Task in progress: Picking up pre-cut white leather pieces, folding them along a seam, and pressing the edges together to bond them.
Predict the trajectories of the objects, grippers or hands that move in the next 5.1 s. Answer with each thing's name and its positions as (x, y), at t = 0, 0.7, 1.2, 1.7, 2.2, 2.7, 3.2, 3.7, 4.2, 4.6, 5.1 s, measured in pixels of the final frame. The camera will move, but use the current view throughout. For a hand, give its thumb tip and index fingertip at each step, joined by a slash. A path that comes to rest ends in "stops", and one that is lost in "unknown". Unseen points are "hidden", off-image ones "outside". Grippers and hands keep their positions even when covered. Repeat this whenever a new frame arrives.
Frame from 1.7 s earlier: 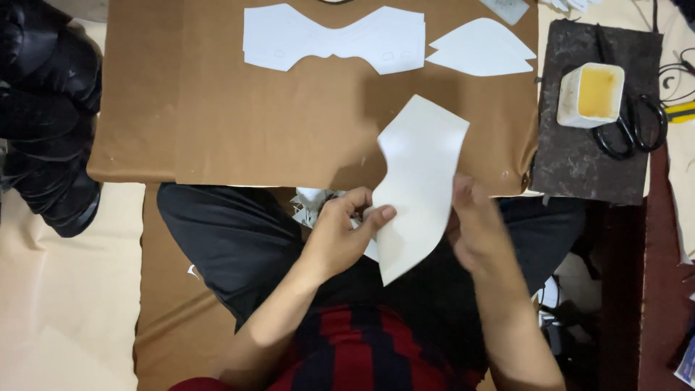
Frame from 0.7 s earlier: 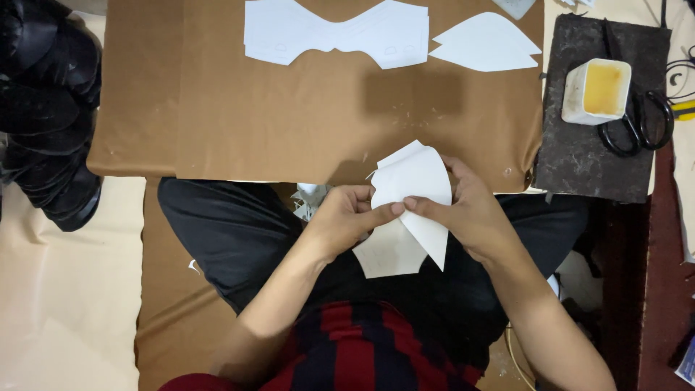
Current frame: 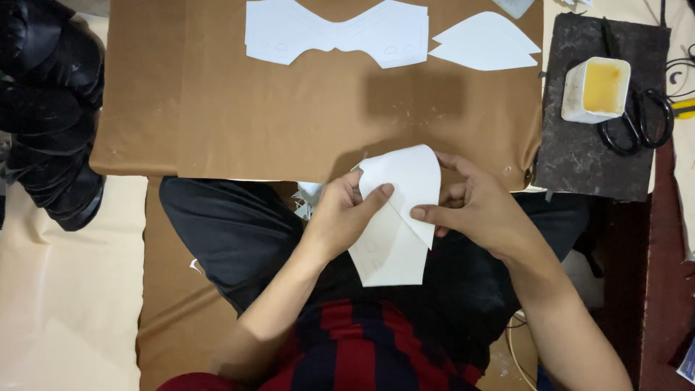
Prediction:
white joined leather panel: (397, 206) (389, 204) (402, 193) (402, 176) (407, 176) (387, 185) (420, 186) (441, 184) (424, 199) (404, 188) (401, 211)
left hand: (396, 190)/(388, 197) (378, 169)/(375, 181) (409, 201)/(398, 202) (398, 191)/(396, 199) (387, 173)/(389, 188) (362, 162)/(367, 172) (403, 214)/(389, 213) (394, 222)/(382, 212) (388, 220)/(378, 213) (397, 208)/(387, 206) (390, 227)/(381, 216)
right hand: (418, 218)/(431, 162) (414, 226)/(417, 186) (408, 213)/(416, 206) (391, 205)/(398, 198) (394, 202)/(404, 216) (402, 216)/(424, 226) (411, 201)/(417, 192) (450, 197)/(455, 187) (511, 150)/(474, 167) (419, 175)/(426, 170) (425, 240)/(420, 186)

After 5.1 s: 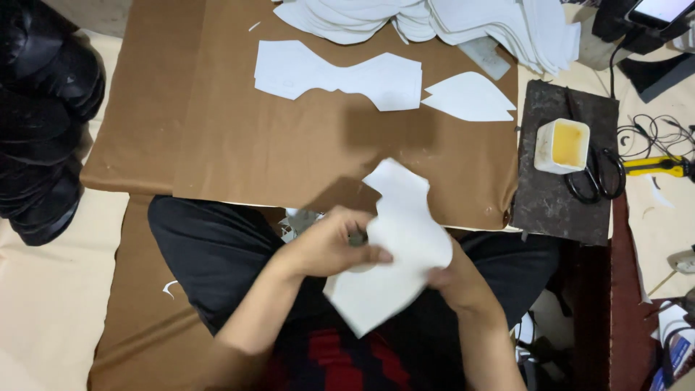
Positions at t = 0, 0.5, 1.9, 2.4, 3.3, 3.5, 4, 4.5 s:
white joined leather panel: (400, 248) (404, 186) outside outside outside outside outside hidden
white bow-shaped leather piece: (339, 78) (339, 78) (340, 81) (313, 153) (349, 196) (363, 210) (387, 247) (405, 270)
white leaf-shaped leather piece: (468, 101) (468, 101) (468, 101) (468, 101) (494, 142) (478, 194) (460, 261) (473, 274)
left hand: (390, 262)/(382, 252) (329, 197)/(366, 181) (348, 133)/(363, 140) (280, 121)/(307, 112) (344, 211)/(353, 163) (349, 197)/(356, 175) (374, 252)/(384, 217) (383, 292)/(409, 251)
right hand: (420, 276)/(412, 227) (437, 201)/(432, 193) (382, 96)/(403, 64) (352, 169)/(355, 135) (489, 148)/(498, 132) (475, 198)/(454, 180) (478, 264)/(456, 258) (451, 295)/(468, 265)

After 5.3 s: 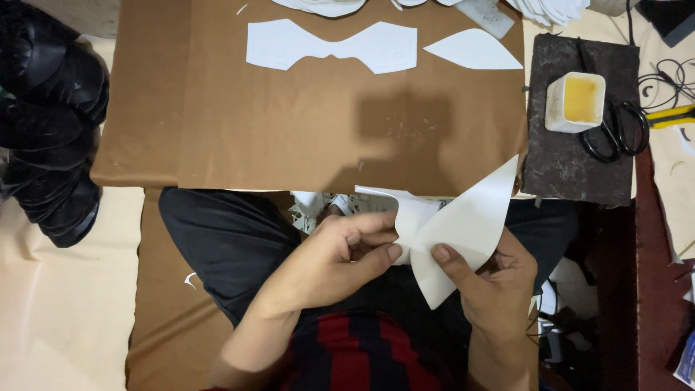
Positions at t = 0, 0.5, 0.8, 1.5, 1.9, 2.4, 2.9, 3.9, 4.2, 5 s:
white leaf-shaped leather piece: (465, 234) (464, 236) (464, 235) (451, 262) (445, 266) (425, 272) (418, 271) (411, 272) (410, 272) (417, 273)
left hand: (394, 254)/(416, 225) (392, 253)/(412, 226) (403, 260)/(415, 224) (401, 268)/(398, 233) (403, 272)/(402, 238) (401, 270)/(392, 246) (397, 271)/(403, 241) (405, 269)/(398, 244) (404, 263)/(401, 245) (400, 272)/(400, 239)
right hand: (441, 254)/(457, 224) (439, 255)/(456, 229) (435, 257)/(454, 233) (429, 275)/(428, 260) (427, 277)/(430, 257) (428, 279)/(429, 266) (426, 277)/(427, 266) (420, 278)/(427, 276) (420, 275)/(428, 249) (422, 269)/(433, 225)

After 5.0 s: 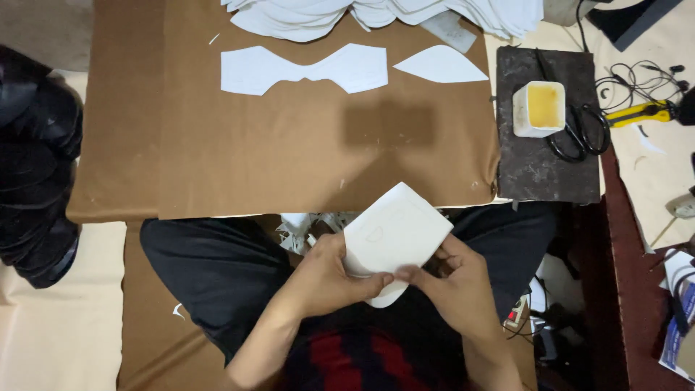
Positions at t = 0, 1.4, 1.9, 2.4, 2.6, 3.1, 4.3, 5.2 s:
white bow-shaped leather piece: (391, 237) (373, 218) (370, 237) (368, 236) (368, 236) (362, 237) (361, 202) (362, 208)
white leaf-shaped leather piece: (397, 282) (412, 221) (408, 213) (405, 209) (402, 205) (394, 206) stops
left hand: (381, 283)/(380, 249) (377, 238)/(376, 239) (380, 220)/(365, 244) (377, 218)/(368, 237) (374, 213)/(367, 233) (364, 197)/(364, 212) (380, 221)/(369, 220) (370, 200)/(368, 203)
right hand: (405, 277)/(412, 233) (402, 215)/(401, 201) (388, 227)/(401, 191) (385, 228)/(401, 189) (390, 231)/(401, 193) (394, 236)/(408, 211) (388, 242)/(391, 234) (379, 234)/(388, 232)

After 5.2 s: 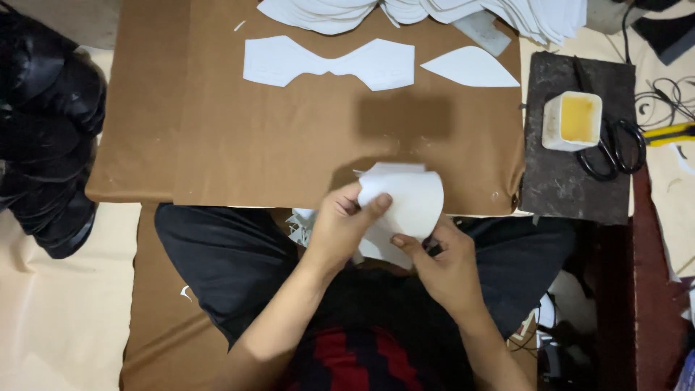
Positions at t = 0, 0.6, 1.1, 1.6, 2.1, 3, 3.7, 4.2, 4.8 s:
white bow-shaped leather piece: (380, 206) (419, 202) (405, 205) (374, 85) outside outside outside outside hidden
white leaf-shaped leather piece: (416, 203) (425, 232) (415, 235) (378, 119) outside outside outside outside hidden
white bow-shaped leather piece: (329, 65) (329, 65) (329, 65) (329, 65) (324, 41) (350, 127) (345, 138) (381, 206) (386, 219)
white leaf-shaped leather piece: (470, 68) (470, 68) (470, 68) (470, 68) (458, 21) (467, 94) (452, 179) (434, 215) (431, 231)
left hand: (391, 199)/(388, 203) (397, 238)/(376, 230) (375, 237)/(363, 231) (268, 112)/(268, 105) (300, 48)/(306, 40) (351, 140)/(367, 142) (353, 136)/(342, 140) (362, 203)/(373, 185) (366, 234)/(383, 211)
right hand: (396, 234)/(405, 233) (435, 208)/(441, 187) (469, 177)/(464, 197) (451, 74)/(459, 81) (473, 25)/(495, 3) (468, 99)/(476, 93) (461, 173)/(447, 159) (422, 219)/(441, 199) (420, 246)/(431, 219)

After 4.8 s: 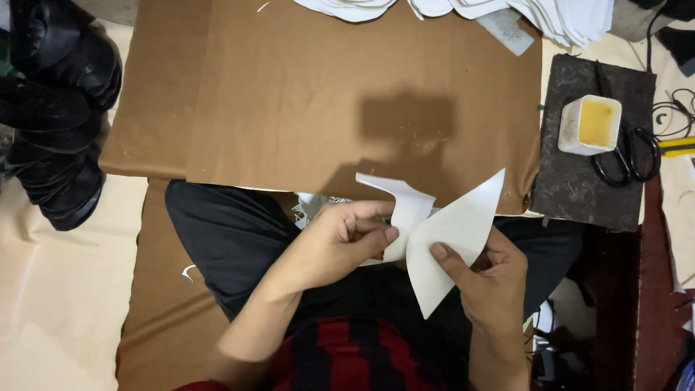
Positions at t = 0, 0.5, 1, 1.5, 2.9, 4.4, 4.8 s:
white bow-shaped leather piece: (404, 223) (405, 225) (410, 222) (417, 222) (419, 237) stops
white leaf-shaped leather piece: (452, 239) (452, 243) (455, 242) (451, 269) (446, 277) (421, 284) (421, 279)
left hand: (392, 239)/(410, 217) (393, 241)/(408, 219) (406, 258)/(413, 222) (394, 266)/(406, 219) (402, 273)/(389, 253) (401, 287)/(404, 253) (409, 283)/(412, 254)
right hand: (441, 254)/(452, 227) (439, 254)/(449, 230) (438, 254)/(454, 231) (425, 275)/(430, 259) (428, 283)/(432, 270) (423, 288)/(426, 276) (427, 284)/(431, 288)

